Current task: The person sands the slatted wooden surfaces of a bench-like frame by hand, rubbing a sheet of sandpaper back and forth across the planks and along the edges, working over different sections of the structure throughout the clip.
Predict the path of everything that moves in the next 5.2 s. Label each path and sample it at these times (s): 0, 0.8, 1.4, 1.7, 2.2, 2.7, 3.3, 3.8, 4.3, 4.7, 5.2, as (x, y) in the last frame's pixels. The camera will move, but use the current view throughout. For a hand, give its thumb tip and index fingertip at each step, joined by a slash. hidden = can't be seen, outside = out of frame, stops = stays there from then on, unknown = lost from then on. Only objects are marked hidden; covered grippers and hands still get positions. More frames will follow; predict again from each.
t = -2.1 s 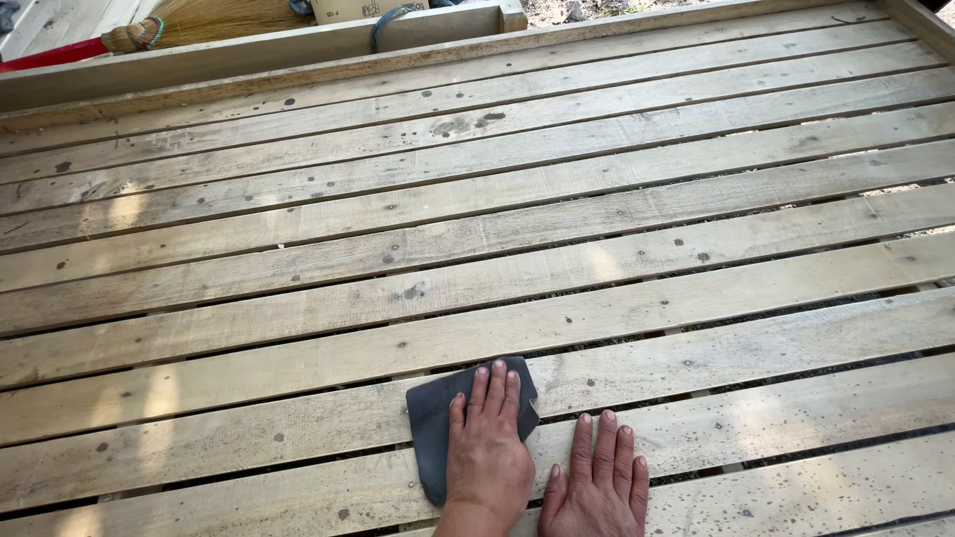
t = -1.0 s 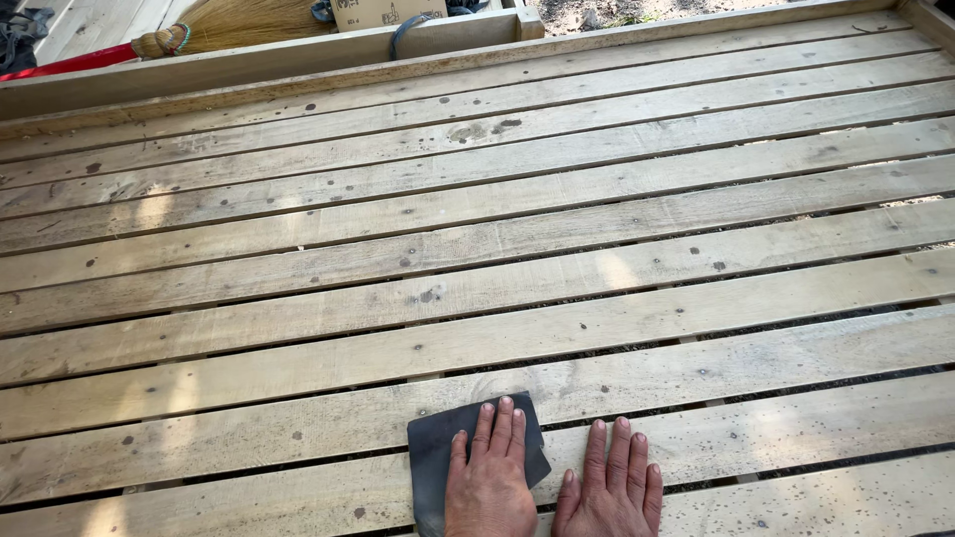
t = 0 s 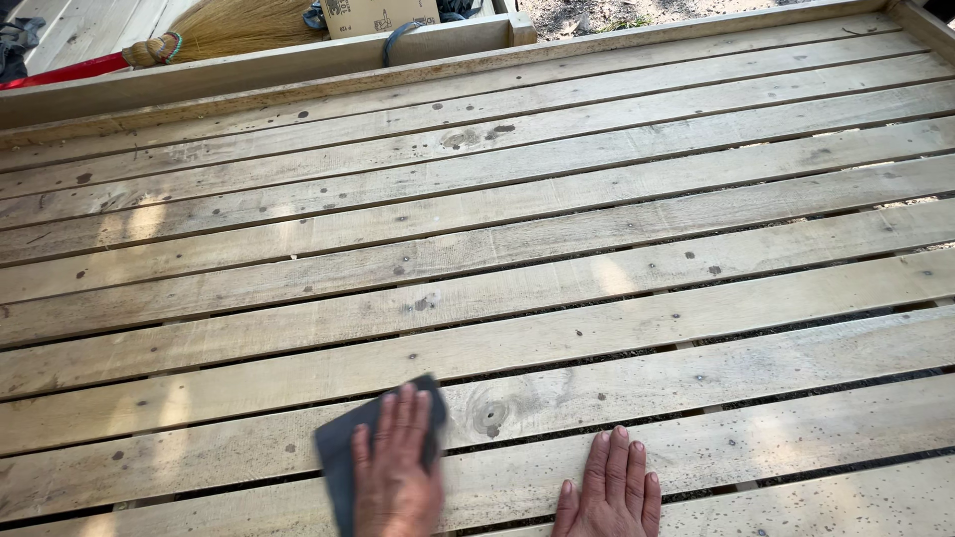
dark gray sandpaper sheet: (373, 445) (332, 477) (340, 499) (415, 503) (415, 480) (425, 488) (515, 462) (517, 455) (381, 483) (208, 523) (553, 424)
left hand: (437, 449)/(414, 395) (405, 451)/(373, 407) (409, 528)/(388, 456) (470, 513)/(464, 465) (474, 502)/(456, 433) (481, 505)/(465, 425) (558, 484)/(560, 407) (562, 473)/(543, 400) (438, 489)/(415, 415) (285, 504)/(258, 454) (598, 458)/(596, 388)
right hand: (571, 482)/(609, 438) (595, 466)/(632, 420) (635, 441)/(669, 396) (650, 420)/(685, 375) (669, 398)/(703, 353) (674, 386)/(708, 342) (674, 389)/(708, 343) (673, 387)/(706, 342) (674, 385)/(706, 341) (672, 382)/(704, 340) (706, 397)/(707, 350)

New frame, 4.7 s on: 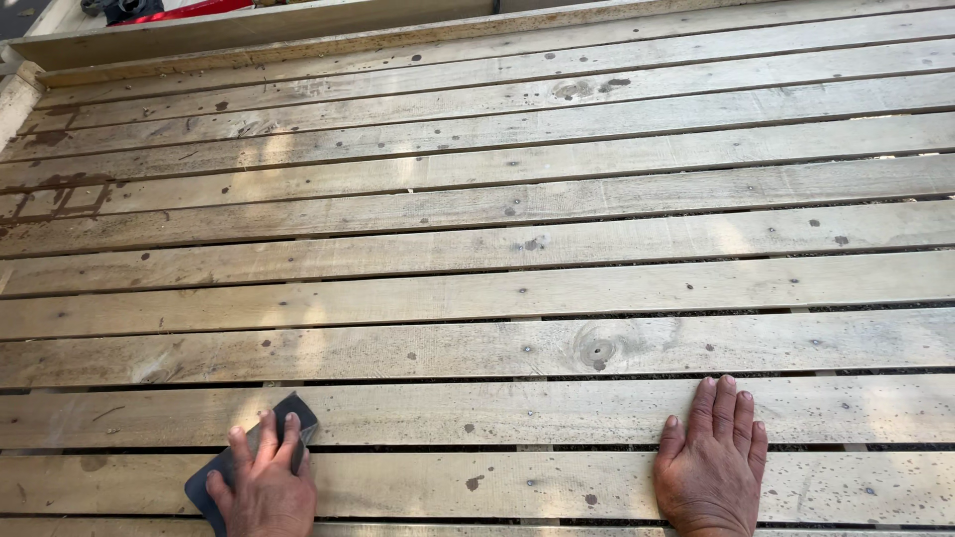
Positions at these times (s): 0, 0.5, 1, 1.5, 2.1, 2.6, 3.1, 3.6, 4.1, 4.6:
dark gray sandpaper sheet: (251, 465) (554, 434) (717, 438) (709, 446) (766, 469) (754, 449) (759, 389) (773, 365) (767, 366) (870, 355)
left hand: (313, 460)/(295, 414) (591, 473)/(601, 408) (756, 491)/(775, 424) (755, 517)/(783, 470) (805, 528)/(847, 497) (787, 514)/(845, 483) (800, 456)/(843, 409) (806, 419)/(849, 388) (796, 427)/(840, 389) (910, 413)/(947, 375)
right hand: (675, 416)/(716, 381) (706, 437)/(716, 391) (827, 466)/(838, 422) outside outside outside outside outside (951, 480)/outside outside

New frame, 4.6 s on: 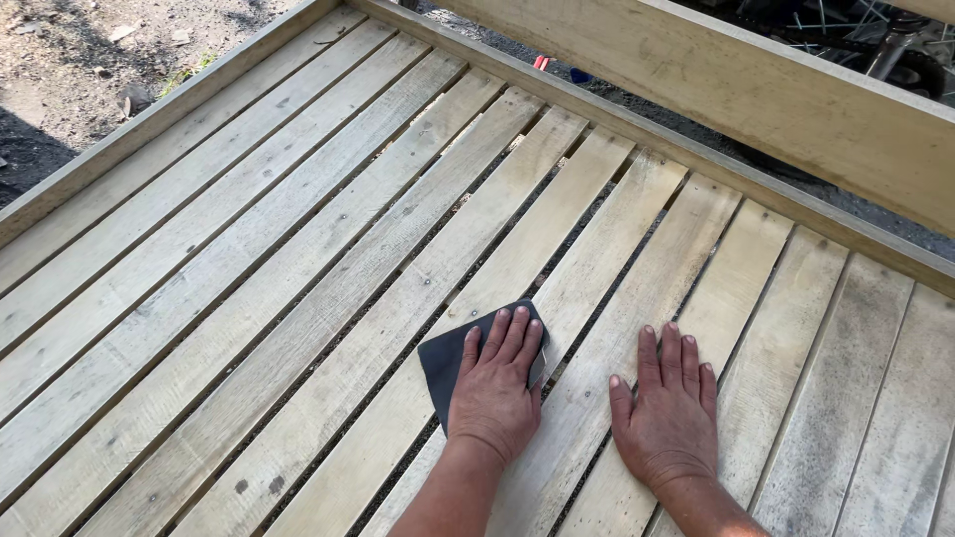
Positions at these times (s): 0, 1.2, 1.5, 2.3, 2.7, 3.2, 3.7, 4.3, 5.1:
dark gray sandpaper sheet: (477, 361) (543, 352) (538, 401) (532, 382) (511, 408) (502, 471) outside outside (461, 501)
left hand: (534, 386)/(529, 328) (594, 382)/(593, 320) (588, 434)/(596, 372) (583, 423)/(579, 361) (556, 434)/(553, 390) (563, 482)/(565, 442) outside/(512, 510) outside (499, 531)/(513, 503)
right hand: (618, 376)/(653, 322) (640, 380)/(680, 339) (648, 388)/(686, 344) (646, 386)/(686, 343) (622, 374)/(664, 334) (614, 351)/(655, 312) (610, 404)/(635, 358) (602, 394)/(624, 345) (589, 407)/(601, 359)

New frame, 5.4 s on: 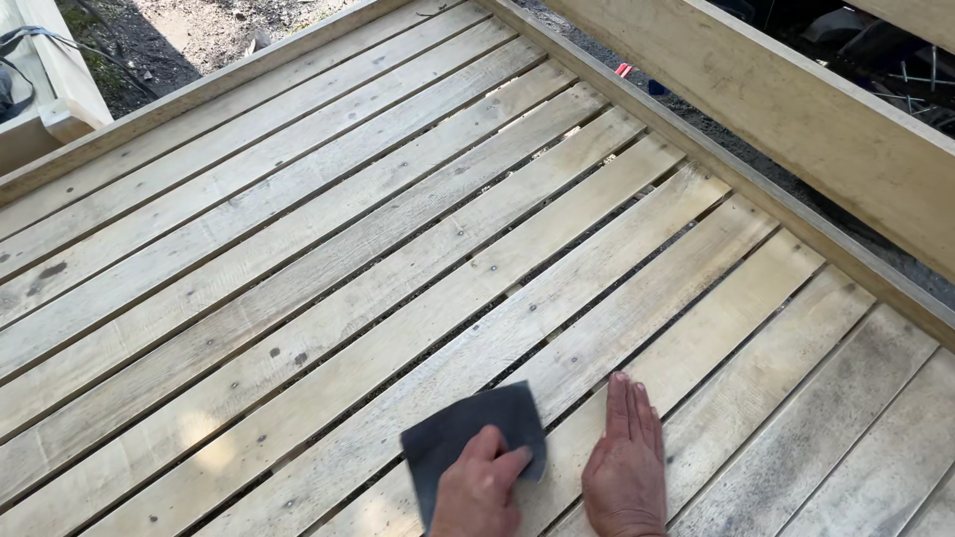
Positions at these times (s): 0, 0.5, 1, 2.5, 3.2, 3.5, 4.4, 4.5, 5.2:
dark gray sandpaper sheet: (470, 445) (603, 328) (609, 318) (606, 311) (660, 264) (632, 272) (660, 309) (640, 330) (663, 315)
left hand: (502, 487)/(525, 458) (639, 366)/(650, 356) (653, 348)/(661, 334) (646, 337)/(661, 325) (700, 284)/(711, 274) (668, 294)/(684, 284) (686, 349)/(702, 334) (684, 360)/(700, 333) (715, 345)/(712, 341)
right hand: (607, 427)/(626, 375) (733, 385)/(759, 349) (698, 377)/(734, 344) (728, 346)/(754, 305) (734, 342)/(756, 303) (734, 329)/(755, 292) (733, 356)/(761, 318) (728, 358)/(757, 319) (689, 374)/(744, 334)

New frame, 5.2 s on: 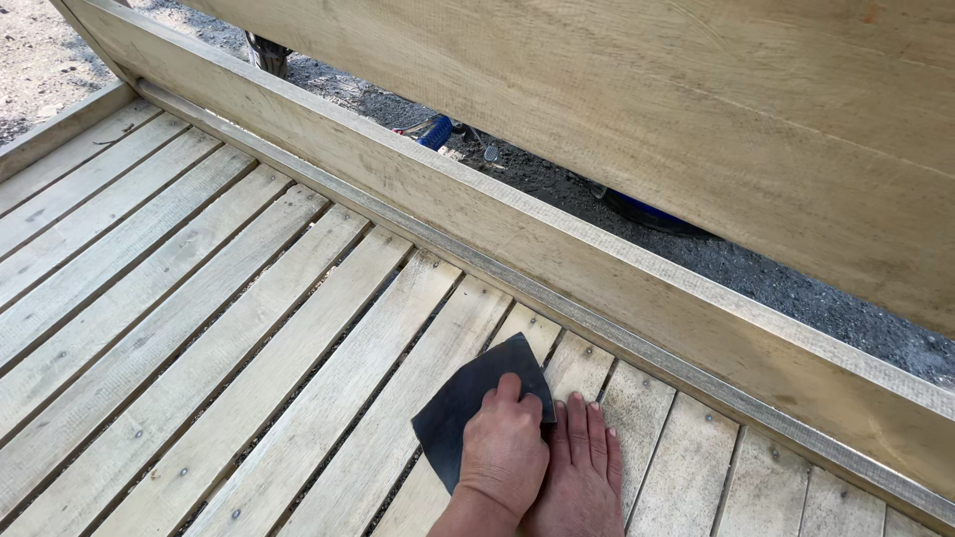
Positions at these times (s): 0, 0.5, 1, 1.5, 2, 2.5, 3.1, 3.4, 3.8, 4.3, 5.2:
dark gray sandpaper sheet: (480, 406) (490, 366) (490, 359) (500, 357) (508, 351) (511, 350) (478, 404) (511, 352) (496, 374) outside (428, 416)
left hand: (538, 425)/(536, 419) (553, 381)/(546, 368) (543, 350)/(542, 327) (568, 333)/(563, 328) (578, 345)/(566, 335) (576, 335)/(568, 331) (555, 390)/(549, 384) (582, 343)/(575, 337) (568, 362)/(565, 353) outside (480, 436)/(478, 392)
right hand: (528, 460)/(566, 398) (534, 443)/(567, 390) (551, 431)/(567, 383) (542, 405)/(585, 352) (529, 414)/(580, 350) (536, 414)/(581, 352) (546, 413)/(582, 353) (545, 413)/(585, 352) (554, 407)/(588, 356) (566, 390)/(587, 347) (566, 405)/(585, 357)

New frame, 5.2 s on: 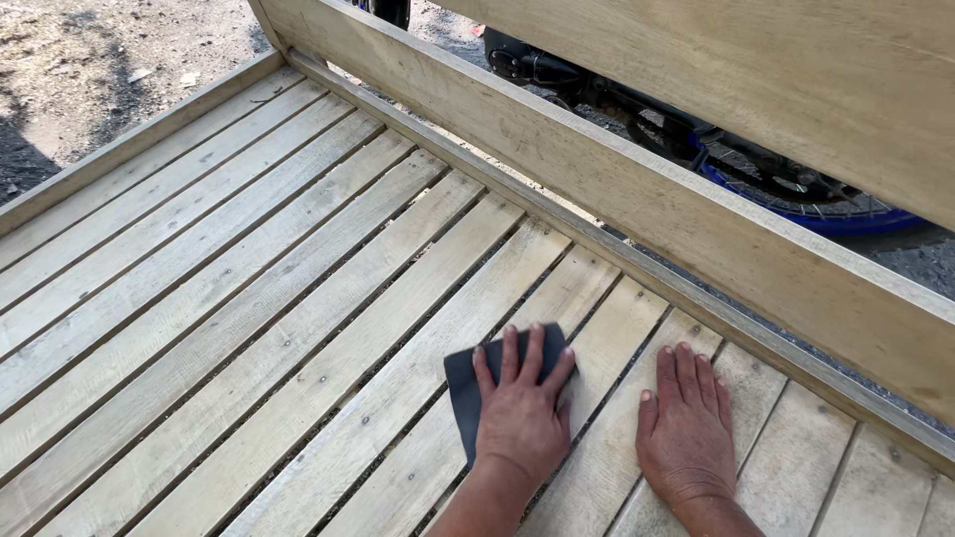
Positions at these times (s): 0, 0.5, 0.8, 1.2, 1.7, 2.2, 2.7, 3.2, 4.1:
dark gray sandpaper sheet: (504, 385) (573, 423) (559, 500) (572, 469) (631, 362) (607, 412) (579, 428) (562, 433) (648, 385)
left hand: (554, 411)/(555, 369) (623, 471)/(630, 410) (625, 520)/(631, 473) (633, 501)/(629, 439) (683, 410)/(682, 346) (659, 448)/(654, 389) (619, 473)/(621, 414) (613, 468)/(611, 411) (707, 420)/(705, 363)
right hand: (646, 395)/(671, 349) (715, 489)/(758, 449) (713, 489)/(760, 455) (700, 470)/(754, 433) (693, 468)/(747, 431) stops

